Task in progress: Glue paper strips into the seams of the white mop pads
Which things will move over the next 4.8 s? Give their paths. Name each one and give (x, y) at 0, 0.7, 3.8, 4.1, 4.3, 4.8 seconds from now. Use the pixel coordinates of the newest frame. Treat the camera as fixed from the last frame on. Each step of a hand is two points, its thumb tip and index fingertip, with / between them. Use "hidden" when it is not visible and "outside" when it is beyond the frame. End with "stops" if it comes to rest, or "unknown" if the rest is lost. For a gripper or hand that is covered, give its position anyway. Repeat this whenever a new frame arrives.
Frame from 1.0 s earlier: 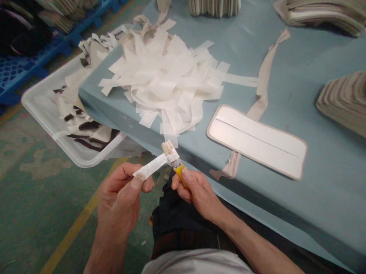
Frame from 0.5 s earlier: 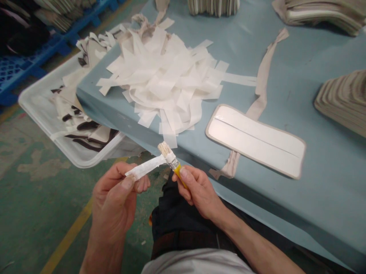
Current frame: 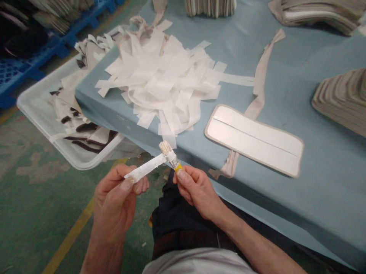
short white tape strip: (145, 168) (149, 167) (157, 165) (158, 165) (159, 164) (161, 162)
left hand: (135, 176)/(134, 190) (142, 173)/(141, 185) (156, 171)/(152, 179) (156, 169)/(154, 179) (157, 168)/(156, 178) (158, 167)/(159, 175)

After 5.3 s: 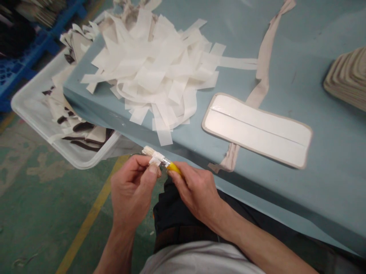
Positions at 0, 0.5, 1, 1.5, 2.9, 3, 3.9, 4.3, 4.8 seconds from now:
yellow-handled glue brush: (173, 167) (172, 165) (175, 163) (174, 163) (169, 175) (169, 174) (178, 172) (178, 174) (177, 170)
short white tape strip: (156, 159) (155, 157) (158, 154) (159, 153) (158, 162) (158, 162) (167, 162) (170, 165) (166, 159)
left hand: (154, 163)/(156, 172) (154, 163)/(156, 168) (155, 162)/(157, 167) (157, 161)/(159, 167) (157, 164)/(166, 159) (158, 162)/(166, 160) (170, 164)/(171, 159) (174, 165)/(173, 172) (169, 159)/(171, 159)
right hand: (169, 172)/(165, 172) (174, 161)/(175, 181) (172, 167)/(178, 176) (173, 166)/(177, 173) (170, 177)/(175, 198) (167, 177)/(175, 198) (169, 176)/(176, 187) (175, 176)/(176, 188) (174, 172)/(174, 185)

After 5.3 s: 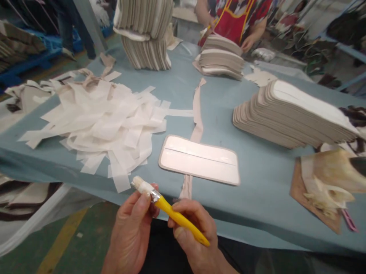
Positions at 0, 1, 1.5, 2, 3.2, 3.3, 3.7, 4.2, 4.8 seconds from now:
yellow-handled glue brush: (169, 209) (241, 163) (270, 169) (294, 184) (277, 167) (270, 163) (263, 161) (269, 161) (267, 160)
short white tape strip: (146, 189) (216, 158) (252, 163) (272, 174) (249, 158) (244, 155) stops
left hand: (149, 192)/(150, 192) (167, 172)/(166, 164) unknown
right hand: (174, 227)/(170, 216) (249, 152)/(240, 165) (298, 163)/(268, 171) (316, 180)/(286, 185) (276, 156)/(268, 166) (267, 152)/(261, 162) (255, 152)/(253, 162) (263, 152)/(262, 163) (262, 150)/(260, 161)

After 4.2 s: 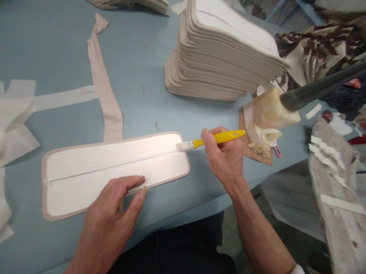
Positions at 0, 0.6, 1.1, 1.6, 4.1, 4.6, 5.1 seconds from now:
yellow-handled glue brush: (210, 139) (207, 140) (210, 148) (187, 152) (198, 180) hidden hidden
short white tape strip: (185, 146) (181, 147) (177, 155) (153, 160) (165, 175) hidden hidden
left hand: (142, 191)/(142, 182) (143, 192)/(143, 184) (143, 192)/(142, 185) (143, 193)/(143, 186) outside/(40, 273) unknown
right hand: (202, 131)/(204, 143) (199, 130)/(202, 143) (199, 138)/(201, 151) (176, 141)/(179, 154) (214, 164)/(195, 166) unknown

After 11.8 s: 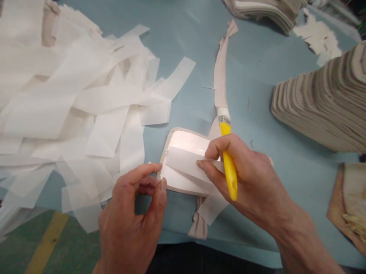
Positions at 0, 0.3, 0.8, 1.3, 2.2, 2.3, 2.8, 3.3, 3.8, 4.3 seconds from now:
yellow-handled glue brush: (228, 155) (224, 150) (219, 147) (217, 147) (215, 144) (216, 144) (214, 143) (213, 144) (211, 144) (210, 142)
translucent white paper strip: (200, 169) (198, 165) (198, 165) (197, 163) (196, 162) (197, 162) (194, 162) stops
left hand: (158, 180)/(151, 168) (157, 180)/(151, 168) (164, 160)/(160, 142) (154, 159)/(154, 139) (163, 159)/(158, 137) (164, 158)/(160, 137) (171, 151)/(159, 140) (165, 150)/(156, 139) (165, 148)/(157, 139) (168, 148)/(156, 137)
right hand: (207, 161)/(210, 161) (204, 159)/(205, 154) (205, 160)/(198, 149) (205, 162)/(195, 150) (201, 159)/(196, 147) (200, 158)/(195, 146) (200, 158)/(194, 145) (198, 156)/(195, 145) stops

